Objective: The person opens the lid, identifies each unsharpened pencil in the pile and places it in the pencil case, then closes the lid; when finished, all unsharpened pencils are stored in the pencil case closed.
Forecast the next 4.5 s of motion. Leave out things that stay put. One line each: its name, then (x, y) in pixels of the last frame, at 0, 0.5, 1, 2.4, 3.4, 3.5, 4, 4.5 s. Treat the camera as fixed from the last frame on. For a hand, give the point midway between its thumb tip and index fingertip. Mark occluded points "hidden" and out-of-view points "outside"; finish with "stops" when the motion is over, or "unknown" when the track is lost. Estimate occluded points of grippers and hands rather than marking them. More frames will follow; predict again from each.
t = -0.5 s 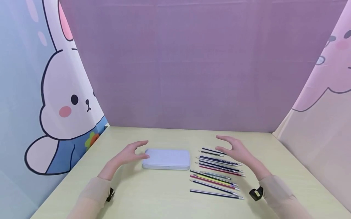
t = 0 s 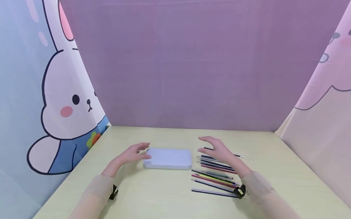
pale lavender pencil case: (168, 158) (168, 158) (167, 158) (164, 154) stops
right hand: (197, 144) (184, 149) (172, 155) stops

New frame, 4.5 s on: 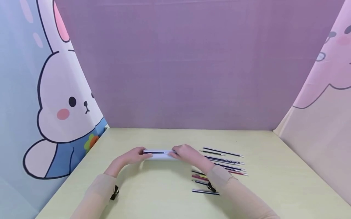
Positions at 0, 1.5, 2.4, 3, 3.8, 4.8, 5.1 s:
pale lavender pencil case: (162, 155) (168, 159) (167, 157) stops
left hand: (149, 155) (148, 158) (148, 158) (148, 160) stops
right hand: (170, 155) (183, 143) (185, 137) (185, 141) (185, 140) (211, 139) (218, 143)

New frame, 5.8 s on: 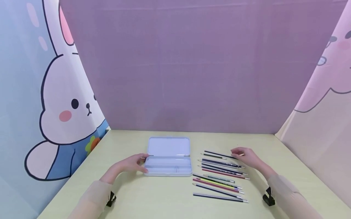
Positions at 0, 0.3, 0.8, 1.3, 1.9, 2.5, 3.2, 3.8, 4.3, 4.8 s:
dark blue unsharpened pencil: (224, 156) (224, 156) (224, 156) (223, 155) (224, 154) (223, 153) (221, 147) (210, 152) (200, 152) (190, 153)
right hand: (231, 153) (232, 155) (230, 158) (232, 161) (235, 158) (234, 157) (232, 151) (221, 154) (211, 154) (201, 154)

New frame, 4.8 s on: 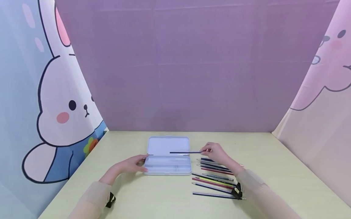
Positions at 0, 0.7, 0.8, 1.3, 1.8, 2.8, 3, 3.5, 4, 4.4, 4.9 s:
dark blue unsharpened pencil: (189, 153) (179, 157) (178, 157) (174, 158) (171, 158) (167, 159) stops
right hand: (200, 153) (189, 156) (189, 156) (186, 157) (182, 158) (180, 159) (180, 159) (181, 156) (185, 153) (193, 152) (205, 151)

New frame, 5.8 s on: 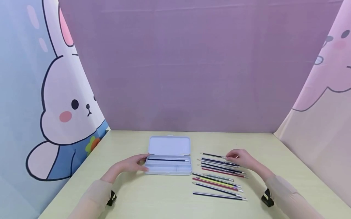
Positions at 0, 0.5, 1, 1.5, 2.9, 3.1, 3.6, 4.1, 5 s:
dark blue unsharpened pencil: (222, 162) (222, 162) (222, 162) (222, 162) (221, 158) (220, 157) (215, 150) (207, 148) (191, 150)
right hand: (225, 159) (228, 162) (230, 163) (230, 163) (230, 161) (230, 159) (227, 153) (218, 151) (203, 151)

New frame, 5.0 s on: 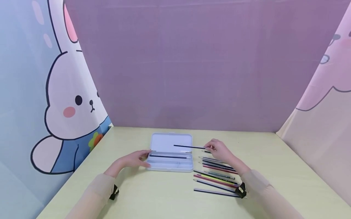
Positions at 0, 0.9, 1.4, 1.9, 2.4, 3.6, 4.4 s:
dark blue unsharpened pencil: (192, 147) (176, 155) (172, 157) (169, 158) stops
right hand: (205, 149) (187, 153) (182, 156) (180, 157) (178, 157) (183, 152) (199, 154)

